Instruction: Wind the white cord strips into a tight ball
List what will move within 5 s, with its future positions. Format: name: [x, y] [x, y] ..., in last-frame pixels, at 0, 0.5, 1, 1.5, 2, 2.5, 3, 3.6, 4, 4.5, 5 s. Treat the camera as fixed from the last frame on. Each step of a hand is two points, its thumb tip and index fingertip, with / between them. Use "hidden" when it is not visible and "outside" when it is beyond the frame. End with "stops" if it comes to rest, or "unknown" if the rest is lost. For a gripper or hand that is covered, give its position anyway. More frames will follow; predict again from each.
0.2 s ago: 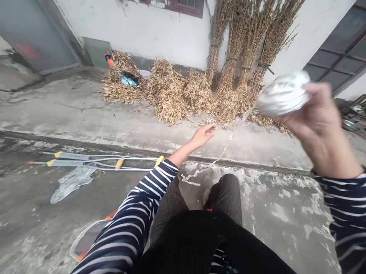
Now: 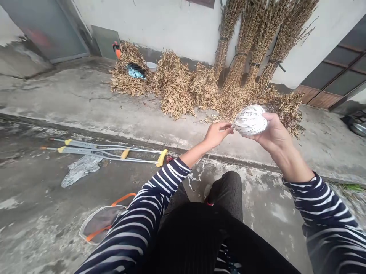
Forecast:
ball of white cord: [250, 121] [249, 139] [279, 137] [249, 146] [243, 163] [232, 160] [232, 150] [227, 179] [234, 172] [235, 152] [252, 130]
left hand: [234, 128]/[234, 128] [217, 149]/[220, 150] [207, 166]/[209, 167] [224, 150]/[226, 141] [226, 146]/[222, 151] [218, 137]/[210, 142] [216, 136]/[219, 138] [209, 100]/[213, 105] [208, 131]/[210, 129] [230, 153]/[232, 145] [226, 150]/[224, 154]
right hand: [258, 115]/[251, 111] [258, 134]/[251, 127] [297, 136]/[290, 122] [258, 143]/[251, 130] [249, 165]/[240, 146] [233, 167]/[227, 148] [230, 157]/[231, 143] [231, 186]/[226, 166] [242, 176]/[232, 153] [243, 150]/[233, 137] [258, 126]/[253, 121]

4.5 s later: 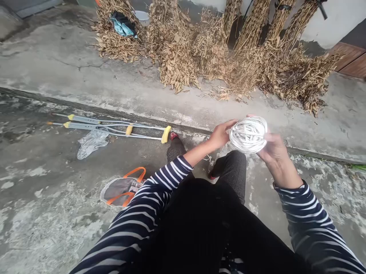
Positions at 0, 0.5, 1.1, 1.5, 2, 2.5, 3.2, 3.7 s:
ball of white cord: [248, 135] [277, 108] [264, 103] [239, 131] [232, 143] [246, 145] [264, 122] [289, 91]
left hand: [240, 135]/[244, 125] [236, 131]/[233, 135] [228, 139]/[227, 144] [222, 109]/[222, 114] [216, 96]/[218, 97] [221, 119]/[219, 122] [214, 134]/[213, 137] [235, 109]/[238, 105]
right hand: [260, 134]/[247, 117] [289, 102]/[281, 95] [253, 109]/[271, 93] [236, 135]/[238, 122] [242, 144]/[234, 131] [258, 148]/[245, 121] unknown

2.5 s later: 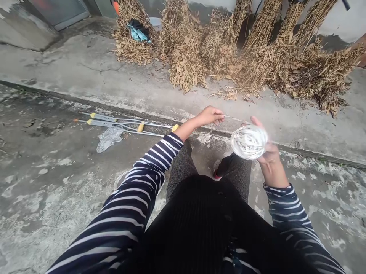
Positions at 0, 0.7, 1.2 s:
ball of white cord: [249, 142] [266, 118] [290, 85]
left hand: [225, 117]/[224, 120] [219, 133]/[218, 135] [239, 106]/[243, 102]

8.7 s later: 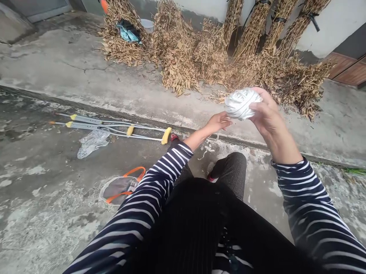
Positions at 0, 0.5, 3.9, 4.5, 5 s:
ball of white cord: [242, 104] [244, 100] [222, 139] [237, 144] [242, 137]
left hand: [232, 124]/[234, 116] [235, 125]/[236, 125] [227, 108]/[229, 111] [217, 128]/[212, 132] [216, 147]/[214, 152]
right hand: [247, 106]/[249, 92] [249, 101]/[248, 89] [225, 142]/[227, 130] [244, 148]/[241, 134] [251, 138]/[248, 126]

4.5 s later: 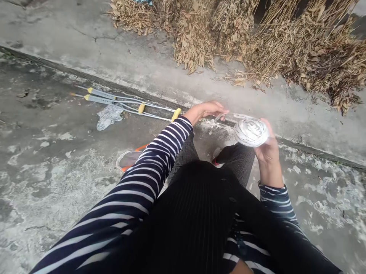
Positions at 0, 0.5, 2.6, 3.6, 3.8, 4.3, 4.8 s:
ball of white cord: [250, 132] [258, 124] outside [267, 112] [261, 113] [291, 108] [250, 122]
left hand: [230, 113]/[224, 116] [226, 133]/[223, 138] [233, 115]/[236, 107] [271, 120]/[262, 129] [265, 108]/[259, 117] [231, 136]/[225, 143] [253, 109]/[250, 120]
right hand: [258, 137]/[258, 121] [270, 127]/[269, 112] outside [264, 115]/[274, 104] [255, 118]/[264, 106] [293, 112]/[305, 99] [242, 127]/[249, 116]

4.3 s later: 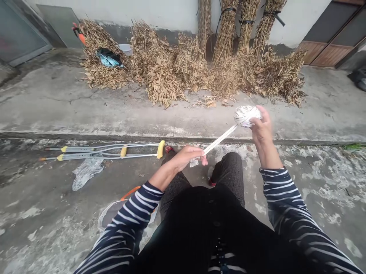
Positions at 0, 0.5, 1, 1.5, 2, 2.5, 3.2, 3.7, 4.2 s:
ball of white cord: [247, 116] [222, 135] [213, 147] [223, 154] [224, 147] [231, 140] [250, 125] [252, 114] [253, 102]
left hand: [206, 153]/[204, 161] [214, 127]/[216, 135] [209, 127]/[210, 132] [207, 137]/[206, 139] [216, 145]/[218, 141] [208, 142]/[209, 146] [202, 140]/[205, 141] [201, 148]/[200, 147] [200, 129]/[202, 124]
right hand: [249, 118]/[254, 107] [217, 141]/[220, 130] [212, 152]/[215, 139] [228, 156]/[220, 142] [230, 145]/[222, 136] [239, 135]/[227, 126] [271, 120]/[256, 107] unknown

